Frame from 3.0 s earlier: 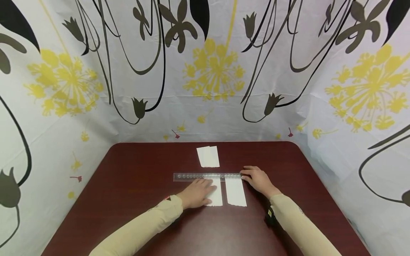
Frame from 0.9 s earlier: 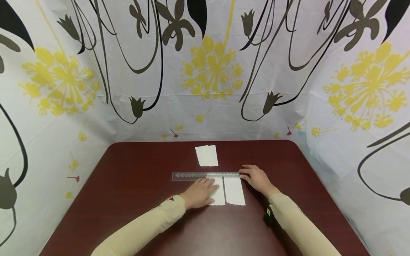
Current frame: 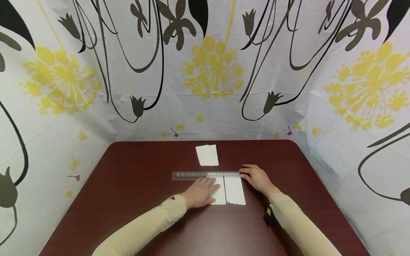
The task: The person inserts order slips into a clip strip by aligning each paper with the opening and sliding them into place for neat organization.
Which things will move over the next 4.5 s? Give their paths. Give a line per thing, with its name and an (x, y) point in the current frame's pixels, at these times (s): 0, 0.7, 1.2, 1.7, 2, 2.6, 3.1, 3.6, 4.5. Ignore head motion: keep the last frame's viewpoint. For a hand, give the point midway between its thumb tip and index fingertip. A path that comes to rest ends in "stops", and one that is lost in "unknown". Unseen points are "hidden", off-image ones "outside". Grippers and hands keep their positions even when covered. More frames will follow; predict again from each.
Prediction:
left hand: (221, 193) (223, 193) (222, 194) (222, 193) (221, 193) (212, 179) (208, 170) (205, 162) (203, 159)

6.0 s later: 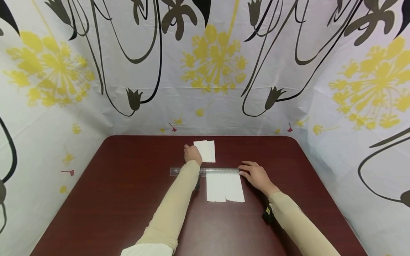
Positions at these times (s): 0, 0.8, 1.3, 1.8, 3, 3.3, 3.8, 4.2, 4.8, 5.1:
white paper slip: (209, 151) (211, 153) (211, 153) (211, 153) (210, 155) (210, 155) (212, 157) (217, 159) stops

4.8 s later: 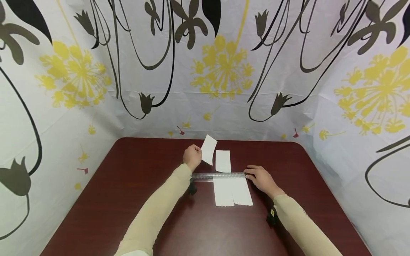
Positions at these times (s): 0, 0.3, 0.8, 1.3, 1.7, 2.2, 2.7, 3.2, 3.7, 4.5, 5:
white paper slip: (208, 150) (208, 151) (208, 151) (205, 151) (203, 152) (198, 153) (195, 153) (190, 156) (184, 161) (175, 166) (170, 173)
left hand: (204, 151) (204, 151) (204, 152) (202, 152) (198, 153) (193, 155) (191, 157) (187, 161) (180, 165) (170, 171) (164, 176)

